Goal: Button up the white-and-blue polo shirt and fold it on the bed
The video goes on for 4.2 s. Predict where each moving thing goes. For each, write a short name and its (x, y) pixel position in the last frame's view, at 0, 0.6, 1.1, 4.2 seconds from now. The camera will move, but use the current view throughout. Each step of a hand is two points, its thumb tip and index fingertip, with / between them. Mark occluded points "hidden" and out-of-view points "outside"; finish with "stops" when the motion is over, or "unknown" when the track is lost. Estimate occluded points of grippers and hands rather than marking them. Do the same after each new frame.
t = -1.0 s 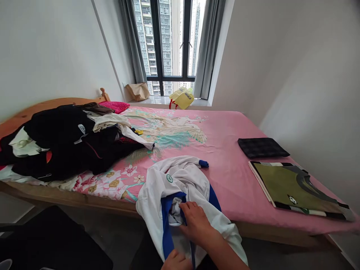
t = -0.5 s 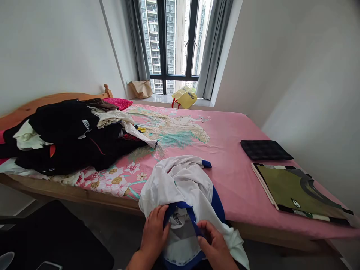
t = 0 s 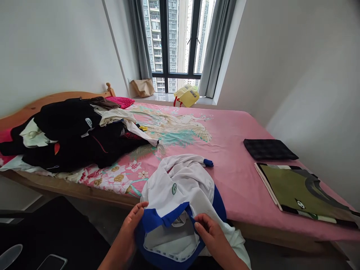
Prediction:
white-and-blue polo shirt: (186, 195) (182, 192) (181, 194) outside
left hand: (146, 208)/(148, 204) (165, 259)/(178, 244) (164, 261)/(170, 245) (133, 164)/(128, 158)
right hand: (196, 221)/(194, 224) (166, 199)/(150, 198) (163, 215)/(157, 217) (320, 209)/(321, 217)

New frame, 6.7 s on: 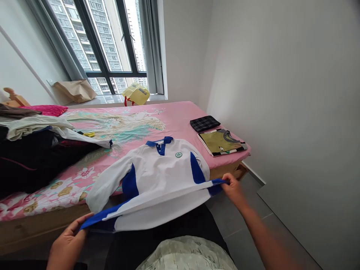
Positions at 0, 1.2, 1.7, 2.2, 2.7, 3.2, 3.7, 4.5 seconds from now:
white-and-blue polo shirt: (164, 181) (161, 216) (160, 208) (159, 204) (159, 201) stops
right hand: (220, 182)/(224, 183) (201, 214)/(204, 216) (158, 177)/(159, 174) (162, 176)/(163, 176) stops

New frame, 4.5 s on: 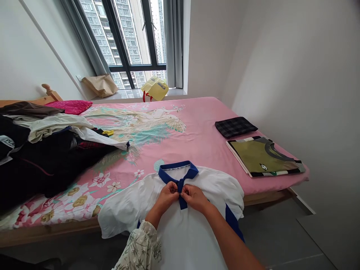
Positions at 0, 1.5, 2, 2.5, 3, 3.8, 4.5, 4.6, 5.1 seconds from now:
left hand: (178, 194)/(176, 190) (178, 196)/(175, 191) (180, 195)/(177, 191) (176, 188)/(179, 186) (175, 183)/(181, 175) (182, 185)/(180, 178) stops
right hand: (183, 194)/(183, 197) (183, 197)/(184, 199) (184, 196)/(185, 196) (183, 185)/(181, 185) (180, 187)/(182, 183) (183, 185)/(182, 184) (182, 184)/(182, 183) (182, 184)/(181, 183) (183, 187)/(180, 187)

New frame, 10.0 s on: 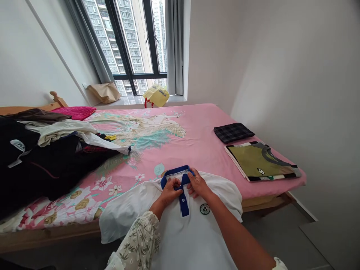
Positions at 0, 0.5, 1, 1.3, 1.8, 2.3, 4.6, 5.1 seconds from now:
white-and-blue polo shirt: (184, 235) (185, 236) (184, 233) (181, 227) (182, 227) (182, 228) (197, 179) (197, 179)
left hand: (182, 191)/(180, 186) (184, 189)/(183, 184) (164, 186)/(176, 182) (160, 174)/(162, 166) (147, 185)/(148, 184) (146, 184)/(143, 187) unknown
right hand: (189, 173)/(189, 175) (194, 186)/(195, 181) (197, 179)/(190, 174) (199, 170)/(198, 164) (216, 178)/(216, 178) (213, 173)/(213, 175) (271, 146)/(270, 149) (266, 219)/(264, 218)

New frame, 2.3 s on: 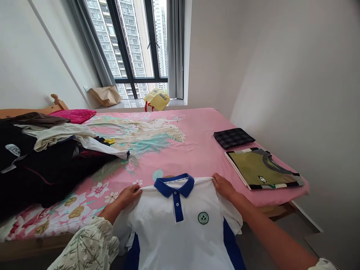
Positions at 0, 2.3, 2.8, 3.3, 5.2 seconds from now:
white-and-blue polo shirt: (180, 240) (196, 188) (196, 188) (199, 186) hidden
right hand: (213, 180)/(213, 182) (272, 154)/(272, 157) (268, 230)/(267, 229) (259, 213)/(260, 212) unknown

